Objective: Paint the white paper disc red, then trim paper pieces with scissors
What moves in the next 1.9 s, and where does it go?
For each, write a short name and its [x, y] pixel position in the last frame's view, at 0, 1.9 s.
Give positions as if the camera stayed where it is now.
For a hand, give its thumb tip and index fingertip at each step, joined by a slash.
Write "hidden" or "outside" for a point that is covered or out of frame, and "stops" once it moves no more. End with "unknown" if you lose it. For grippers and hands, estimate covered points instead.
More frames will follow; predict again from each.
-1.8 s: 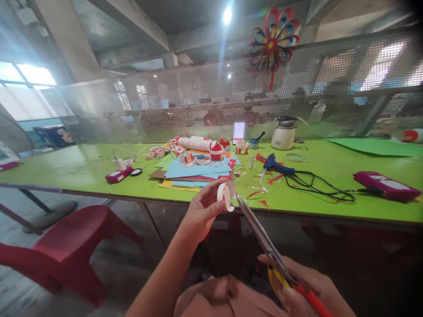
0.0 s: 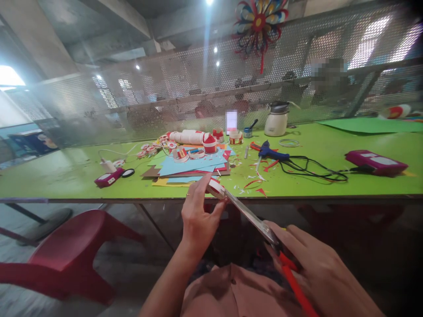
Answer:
left hand: [223, 198]/[214, 177] [230, 203]/[218, 181]

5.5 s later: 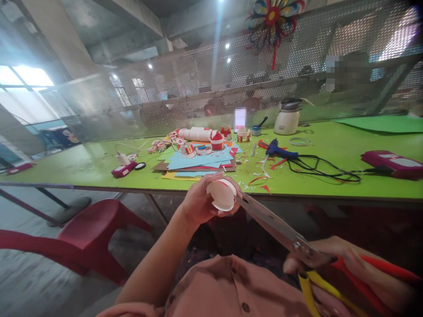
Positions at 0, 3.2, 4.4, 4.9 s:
left hand: [221, 171]/[236, 196] [219, 181]/[237, 202] [226, 184]/[236, 198] [215, 180]/[230, 187]

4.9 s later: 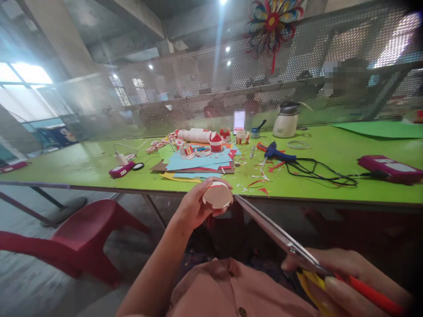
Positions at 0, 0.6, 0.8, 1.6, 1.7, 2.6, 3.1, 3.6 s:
red and white paper cup base: [217, 195] [221, 185] [220, 181] [220, 183] [221, 184] [221, 188] stops
large scissors with red and yellow handles: hidden [287, 246] [274, 245] [274, 242] [276, 242] [275, 240] stops
left hand: [213, 182]/[229, 190] [231, 203]/[224, 171] [228, 194]/[222, 168] [227, 194]/[221, 171] [226, 194]/[220, 171] [229, 200]/[223, 175] stops

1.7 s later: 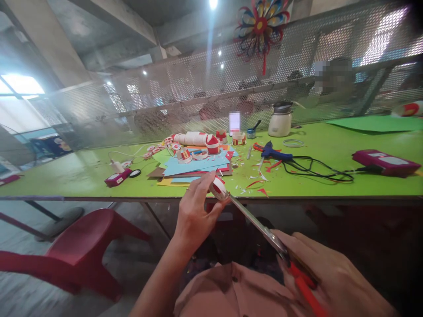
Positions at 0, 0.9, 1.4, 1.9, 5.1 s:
red and white paper cup base: [219, 188] [219, 192] [219, 191] [220, 191] [219, 206]
left hand: [225, 198]/[218, 175] [228, 203]/[220, 179] [230, 203]/[220, 179] [229, 201]/[219, 179] [212, 213]/[230, 192]

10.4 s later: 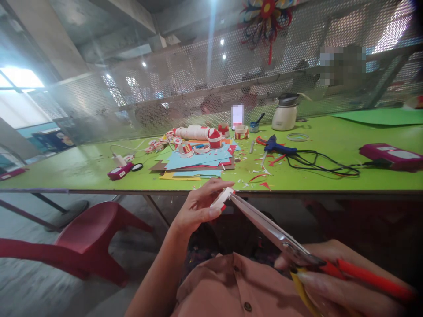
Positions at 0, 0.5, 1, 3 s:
red and white paper cup base: [221, 199] [222, 200] [222, 194] [204, 177]
left hand: [220, 216]/[233, 185] [219, 215]/[232, 187] [226, 206]/[230, 183] [212, 183]/[201, 171]

